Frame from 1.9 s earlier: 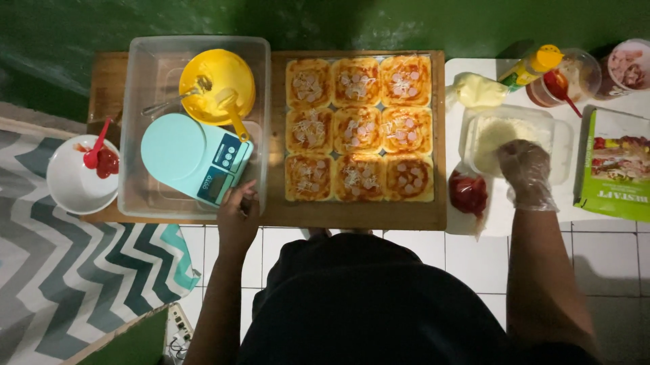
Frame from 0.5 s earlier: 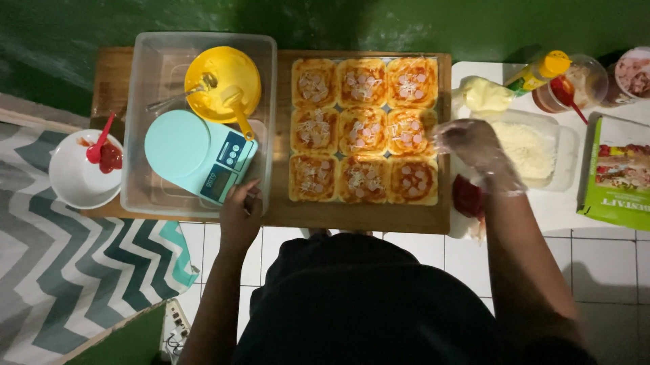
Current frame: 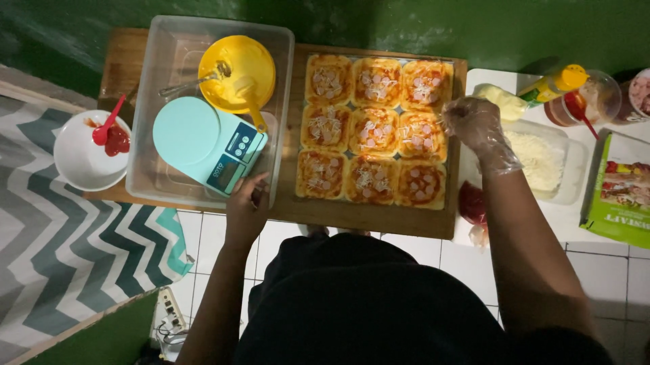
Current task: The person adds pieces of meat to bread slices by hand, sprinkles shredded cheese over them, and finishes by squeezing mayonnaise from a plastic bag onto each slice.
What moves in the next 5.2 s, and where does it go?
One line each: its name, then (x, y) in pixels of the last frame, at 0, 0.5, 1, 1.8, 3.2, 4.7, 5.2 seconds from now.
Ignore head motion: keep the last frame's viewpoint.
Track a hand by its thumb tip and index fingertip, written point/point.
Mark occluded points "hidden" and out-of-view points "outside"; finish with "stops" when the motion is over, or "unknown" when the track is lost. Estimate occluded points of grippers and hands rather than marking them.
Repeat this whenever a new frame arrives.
right hand: (445, 115)/(445, 113) (445, 140)/(442, 141) (432, 175)/(430, 175) (443, 176)/(437, 175) (538, 152)/(536, 149) (436, 177)/(437, 183) (400, 127)/(394, 125)

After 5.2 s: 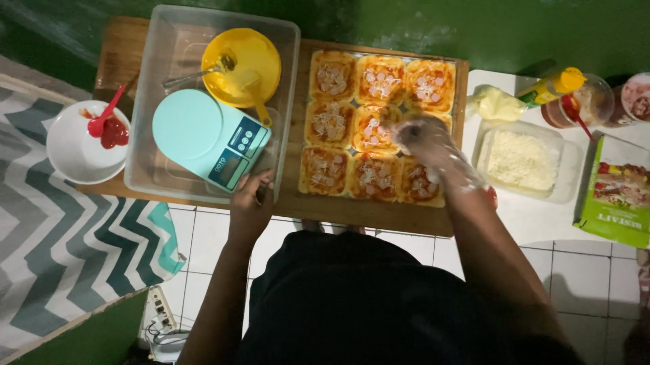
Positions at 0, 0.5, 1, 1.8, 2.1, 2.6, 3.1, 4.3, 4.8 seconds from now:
left hand: (271, 184)/(273, 173) (267, 185)/(270, 170) (272, 192)/(272, 174) (271, 191)/(273, 171) (269, 192)/(271, 171) (267, 189)/(269, 174) (264, 183)/(262, 172) (386, 211)/(392, 196) (375, 212)/(379, 193)
right hand: (404, 129)/(398, 127) (384, 123)/(379, 116) (456, 69)/(458, 78) (383, 100)/(379, 100) (323, 113)/(320, 117) (428, 120)/(415, 110) (535, 149)/(531, 148) (525, 164)/(526, 158) (523, 97)/(528, 98)

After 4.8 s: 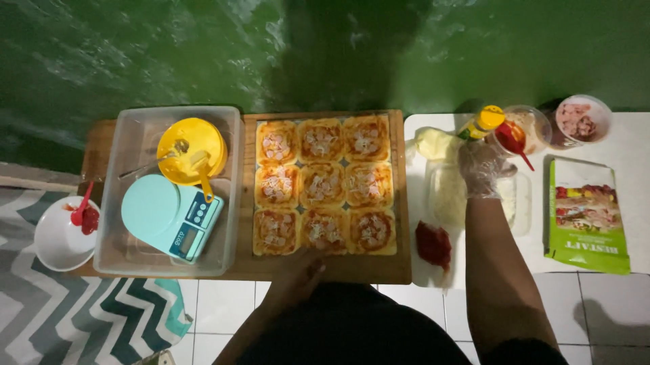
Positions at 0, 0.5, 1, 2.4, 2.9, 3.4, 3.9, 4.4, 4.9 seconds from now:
plastic bag of mayonnaise: (438, 144) (438, 144) (441, 135) (431, 138) (403, 161) (370, 153) (363, 146) (360, 153) (360, 154)
left hand: (323, 269)/(327, 249) (410, 172)/(403, 154) (419, 138)/(416, 131) (384, 146)/(397, 131) (379, 160)/(378, 153) (339, 168)/(348, 150) (324, 153)/(321, 139) (348, 186)/(355, 178) (345, 187)/(347, 176)
right hand: (459, 133)/(465, 133) (458, 135)/(459, 133) (465, 137)/(469, 127) (460, 135)/(457, 121) (427, 169)/(415, 149) (378, 171)/(386, 131) (357, 172)/(381, 119) (359, 177)/(366, 122) (373, 169)/(367, 157)

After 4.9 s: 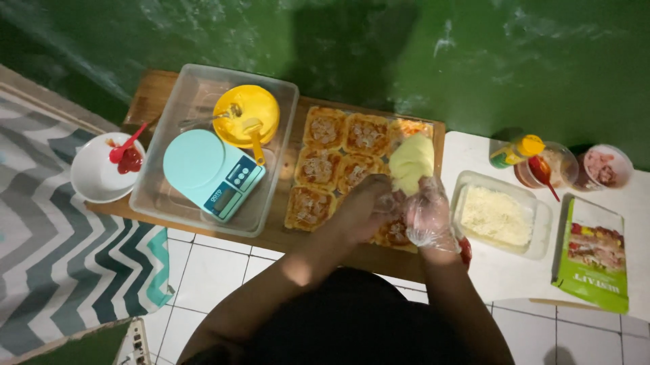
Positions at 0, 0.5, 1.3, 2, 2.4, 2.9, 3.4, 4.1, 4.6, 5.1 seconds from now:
plastic bag of mayonnaise: (411, 163) (411, 157) (416, 148) (412, 153) (408, 160) (403, 161) (369, 137) (331, 127) (319, 136) (325, 142)
left hand: (391, 191)/(392, 182) (389, 199)/(404, 176) (394, 168)/(391, 165) (389, 168)/(391, 168) (384, 177)/(369, 174) (387, 183)/(386, 175) (326, 244)/(322, 220) (264, 239)/(264, 228) stops
right hand: (420, 180)/(413, 168) (433, 164)/(416, 159) (412, 168)/(428, 121) (424, 174)/(415, 168) (420, 175)/(396, 160) (400, 172)/(386, 155) (365, 143)/(365, 115) (332, 145)/(329, 113) (323, 158)/(318, 123) (331, 159)/(321, 136)

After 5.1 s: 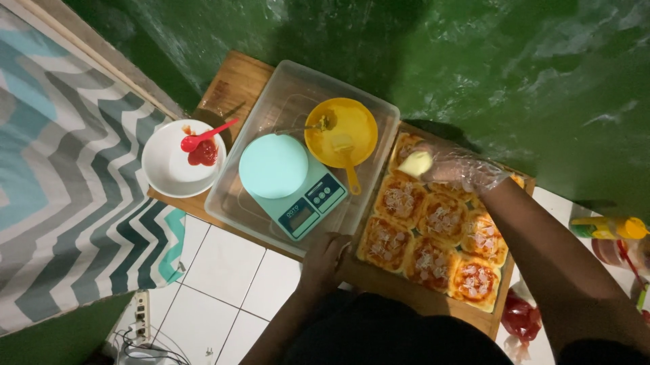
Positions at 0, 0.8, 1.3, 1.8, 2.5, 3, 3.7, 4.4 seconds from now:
plastic bag of mayonnaise: (417, 163) (431, 143) (437, 135) (433, 149) (446, 145) (445, 153) (447, 134) (424, 140)
right hand: (422, 184)/(412, 155) (428, 160)/(428, 140) (425, 175)/(420, 150) (433, 176)/(428, 154) (435, 173)/(427, 149) (430, 146)/(431, 133) (435, 141)/(434, 147) (426, 144)/(426, 148)

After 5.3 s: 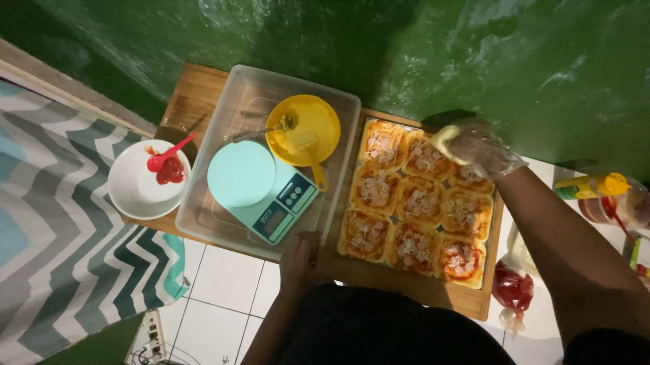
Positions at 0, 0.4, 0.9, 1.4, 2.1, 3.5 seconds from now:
plastic bag of mayonnaise: (446, 139) (434, 159) (454, 156) (471, 151) (474, 171) (472, 203)
left hand: (324, 253)/(318, 233) (319, 249)/(317, 233) (319, 247)/(317, 235) (316, 247)/(316, 235) (314, 242)/(311, 233) (311, 237)/(308, 231)
right hand: (442, 143)/(444, 146) (456, 155)/(452, 147) (457, 159)/(455, 159) (466, 173)/(455, 163) (485, 185)/(477, 182) (475, 209)/(473, 197)

